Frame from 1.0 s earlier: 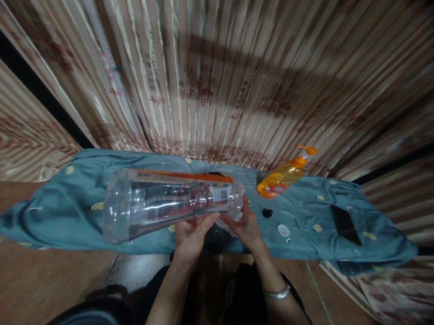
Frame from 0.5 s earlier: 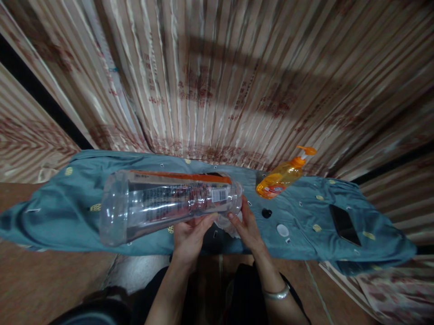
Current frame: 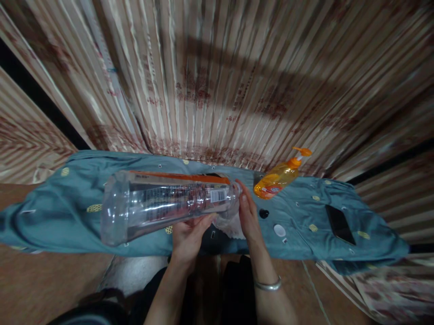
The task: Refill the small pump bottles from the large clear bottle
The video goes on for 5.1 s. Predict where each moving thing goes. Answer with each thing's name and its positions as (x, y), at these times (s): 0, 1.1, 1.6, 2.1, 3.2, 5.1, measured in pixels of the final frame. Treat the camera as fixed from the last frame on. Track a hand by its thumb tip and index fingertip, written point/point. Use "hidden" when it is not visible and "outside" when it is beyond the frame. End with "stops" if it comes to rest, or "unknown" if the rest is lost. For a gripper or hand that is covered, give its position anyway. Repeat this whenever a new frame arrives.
large clear bottle with orange label: (169, 203) (169, 204) (168, 206) (166, 206) (164, 209) (177, 197)
left hand: (217, 212)/(200, 205) (216, 213)/(197, 196) (218, 212)/(200, 195) (218, 213)/(205, 201) (218, 210)/(200, 195) (221, 210)/(208, 194)
right hand: (241, 193)/(234, 181) (238, 189)/(225, 183) (237, 190)/(226, 182) (245, 192)/(235, 194) (237, 208)/(238, 195) (233, 210)/(229, 185)

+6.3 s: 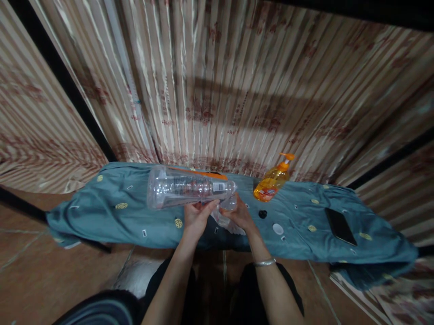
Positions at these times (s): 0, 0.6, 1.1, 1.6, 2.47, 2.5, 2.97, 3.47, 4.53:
large clear bottle with orange label: (191, 188) (192, 185) (188, 188) (179, 196) (170, 204) (169, 205) (163, 207) hidden (177, 189)
left hand: (222, 198)/(211, 188) (220, 196)/(208, 181) (218, 198)/(210, 187) (214, 205)/(204, 199) (213, 206)/(205, 201) (213, 207)/(204, 200) (214, 206)/(196, 193) unknown

